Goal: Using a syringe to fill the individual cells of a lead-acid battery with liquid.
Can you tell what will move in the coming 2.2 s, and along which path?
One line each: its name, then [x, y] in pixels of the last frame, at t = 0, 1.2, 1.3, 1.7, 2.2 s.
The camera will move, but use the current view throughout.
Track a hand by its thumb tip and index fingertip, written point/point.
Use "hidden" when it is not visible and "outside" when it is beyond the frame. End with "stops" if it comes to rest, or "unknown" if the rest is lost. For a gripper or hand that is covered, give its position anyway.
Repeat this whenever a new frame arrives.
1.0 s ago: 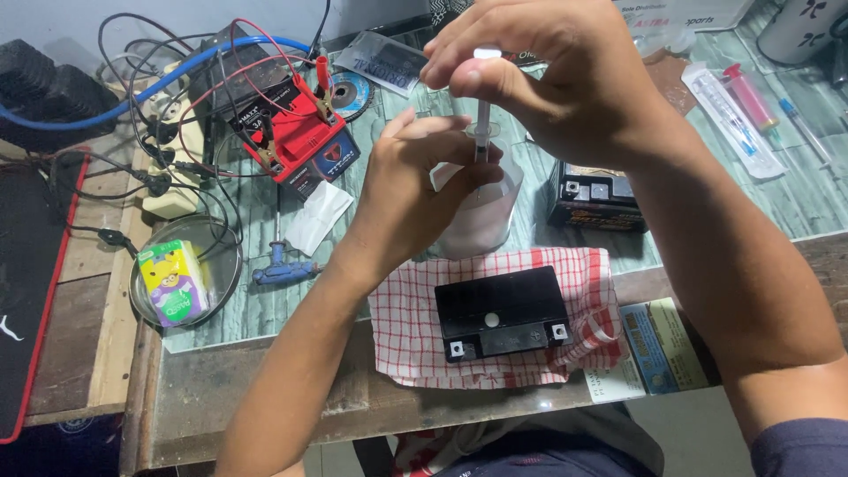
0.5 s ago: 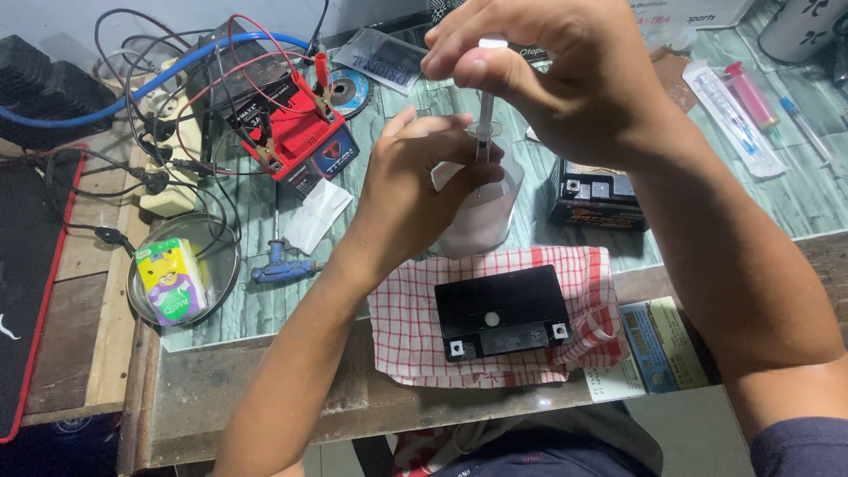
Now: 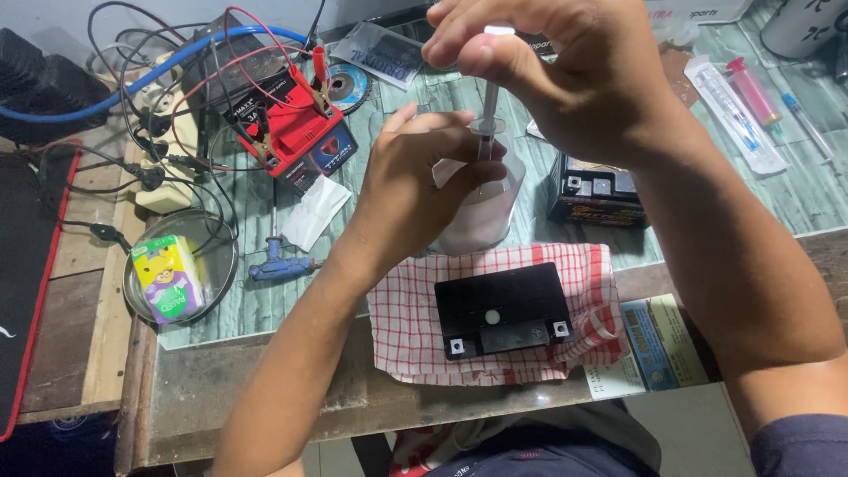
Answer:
clear plastic syringe: [486, 125] [484, 129] [485, 129] [474, 113] [508, 91]
left hand: [497, 166]/[492, 162] [497, 165]/[494, 165] [497, 165]/[494, 165] [496, 158]/[483, 147] [446, 124]/[441, 73]
right hand: [467, 33]/[444, 59] [456, 47]/[437, 66] [455, 48]/[437, 67] [444, 98]/[424, 45] outside/[572, 39]

